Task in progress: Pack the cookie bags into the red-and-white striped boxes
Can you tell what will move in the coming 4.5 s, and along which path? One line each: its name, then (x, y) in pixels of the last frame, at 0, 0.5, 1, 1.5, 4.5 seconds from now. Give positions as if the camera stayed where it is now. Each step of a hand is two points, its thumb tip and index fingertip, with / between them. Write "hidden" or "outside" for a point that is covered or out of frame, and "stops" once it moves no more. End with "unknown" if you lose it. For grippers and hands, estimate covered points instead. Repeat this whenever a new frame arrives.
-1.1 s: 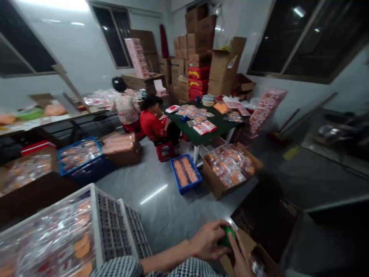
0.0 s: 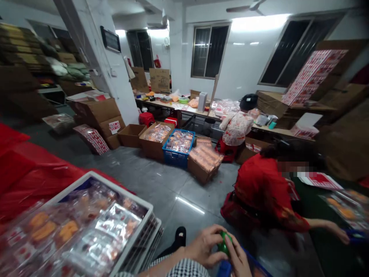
green tape roll: (224, 244) (188, 163) (160, 130) (120, 120) (13, 94)
green tape roll: (221, 242) (188, 161) (154, 131) (110, 123) outside
left hand: (229, 268)/(229, 254) (190, 168)/(189, 166) (152, 130)/(155, 132) (107, 122)/(112, 122) outside
right hand: (224, 250)/(224, 239) (188, 153)/(185, 155) (159, 126)/(156, 130) (120, 117)/(117, 120) (10, 93)/(13, 95)

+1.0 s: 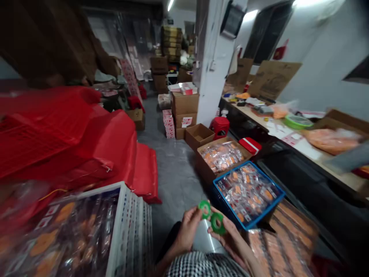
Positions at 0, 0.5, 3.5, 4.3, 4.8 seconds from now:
green tape roll: (217, 224) (180, 135) (152, 73) (156, 73) (168, 71)
green tape roll: (204, 209) (167, 126) (145, 68) (155, 67) (164, 69)
left hand: (201, 208)/(207, 208) (166, 131)/(172, 133) (147, 71)/(147, 73) (156, 69)/(156, 71) (165, 71)/(165, 73)
right hand: (221, 215)/(212, 208) (182, 131)/(178, 133) (152, 72)/(152, 74) (157, 72)/(157, 74) (169, 70)/(169, 72)

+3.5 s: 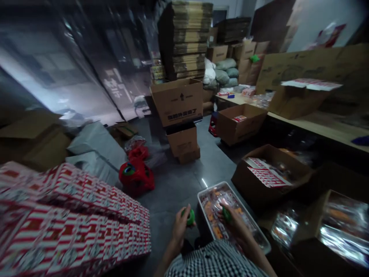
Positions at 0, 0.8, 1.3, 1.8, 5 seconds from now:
green tape roll: (227, 215) (208, 157) (235, 129) (239, 121) hidden
green tape roll: (189, 218) (195, 160) (210, 150) (216, 138) (258, 90)
left hand: (190, 206)/(190, 215) (197, 133)/(195, 139) (216, 124)/(214, 129) (222, 117)/(221, 119) (231, 86)/(231, 88)
right hand: (224, 209)/(221, 207) (210, 153)/(209, 157) (236, 125)/(235, 129) (241, 119)/(240, 121) unknown

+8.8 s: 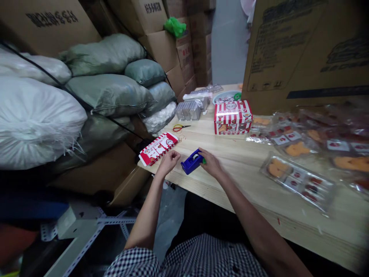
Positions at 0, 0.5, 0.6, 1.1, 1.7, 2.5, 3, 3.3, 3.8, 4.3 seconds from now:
green tape roll: (204, 162) (204, 161) (203, 161) (205, 156) (205, 155) (225, 173) (250, 194) (253, 189) (256, 179) (247, 168)
blue tape dispenser: (192, 162) (192, 162) (192, 162) (198, 157) (195, 160) (192, 159) stops
small black dispenser spindle: hidden hidden hidden hidden hidden (214, 172) (242, 185) (245, 176) (247, 170) (243, 167)
empty white tape core: hidden hidden hidden hidden hidden (215, 170) (239, 182) (243, 174) (244, 168) (235, 158)
left hand: (181, 156)/(180, 158) (179, 155)/(177, 160) (182, 152)/(180, 155) (197, 158)/(195, 152) (196, 158)/(195, 153) (211, 172)/(205, 161) (239, 183)/(232, 174) (245, 173)/(236, 165) (245, 168)/(237, 162) (240, 163)/(235, 155)
right hand: (202, 163)/(196, 154) (201, 163)/(196, 154) (201, 163)/(196, 155) (201, 161)/(198, 146) (200, 162)/(196, 151) (213, 177)/(215, 171) (242, 188)/(243, 185) (246, 177)/(247, 177) (247, 173)/(246, 165) (236, 168)/(238, 165)

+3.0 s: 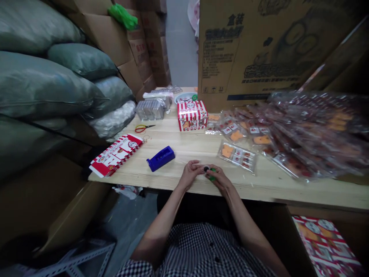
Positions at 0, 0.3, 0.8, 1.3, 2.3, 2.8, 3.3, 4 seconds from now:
green tape roll: (212, 175) (214, 170) (215, 162) (208, 155) (210, 154) (206, 178) (196, 170) (200, 153)
small black dispenser spindle: (206, 168) (207, 161) (208, 157) (205, 154) (200, 149) (198, 153) (198, 153) hidden
empty white tape core: (204, 168) (206, 160) (206, 155) (198, 149) (199, 150) (199, 173) (187, 170) (146, 131)
left hand: (204, 168)/(198, 162) (207, 159)/(200, 155) (207, 155)/(200, 152) (202, 153)/(198, 147) (199, 149)/(198, 150) (193, 171)/(193, 167) (187, 170)/(187, 168) (148, 128)/(147, 130)
right hand: (206, 171)/(207, 170) (208, 162)/(209, 162) (208, 159)/(207, 153) (200, 157)/(201, 154) (202, 153)/(203, 148) (201, 173)/(199, 170) (188, 169)/(186, 167) (207, 141)/(196, 142)

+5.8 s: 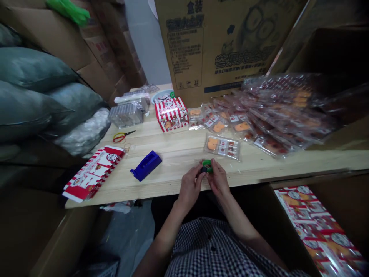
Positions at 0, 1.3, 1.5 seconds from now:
green tape roll: (208, 165) (189, 169) (189, 170)
small black dispenser spindle: (204, 169) (186, 176) (186, 177)
left hand: (205, 174)/(207, 166) (189, 179)/(189, 177) (189, 178)/(189, 178)
right hand: (212, 159)/(209, 163) (193, 174)/(190, 168) (193, 174)/(190, 169)

